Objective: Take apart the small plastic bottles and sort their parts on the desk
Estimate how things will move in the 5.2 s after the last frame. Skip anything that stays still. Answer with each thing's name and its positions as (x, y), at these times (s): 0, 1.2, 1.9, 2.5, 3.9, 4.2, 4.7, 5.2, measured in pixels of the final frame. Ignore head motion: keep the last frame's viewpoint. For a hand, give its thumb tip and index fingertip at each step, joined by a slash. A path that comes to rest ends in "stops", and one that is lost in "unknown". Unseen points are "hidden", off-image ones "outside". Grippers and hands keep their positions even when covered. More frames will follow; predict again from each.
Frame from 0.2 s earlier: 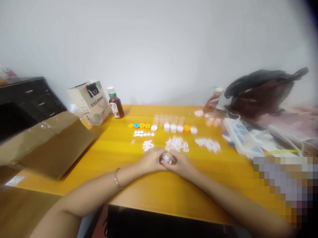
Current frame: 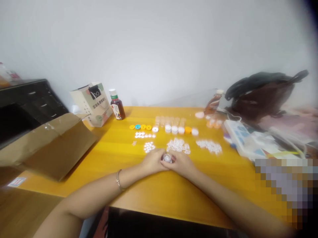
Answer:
small clear plastic bottle body: (168, 157) (169, 158) (169, 159) (169, 159) (169, 158) (170, 156) (184, 144) (179, 120)
left hand: (170, 166)/(164, 160) (169, 170)/(165, 163) (170, 170)/(167, 162) (169, 170)/(167, 162) (170, 170)/(168, 161) (169, 169)/(165, 162) (172, 173)/(166, 162) (172, 172)/(166, 162)
right hand: (164, 161)/(173, 162) (167, 163)/(167, 149) (169, 164)/(168, 148) (170, 167)/(169, 151) (165, 163)/(168, 159) (165, 164)/(168, 151) (179, 144)/(180, 138) (176, 123)/(176, 119)

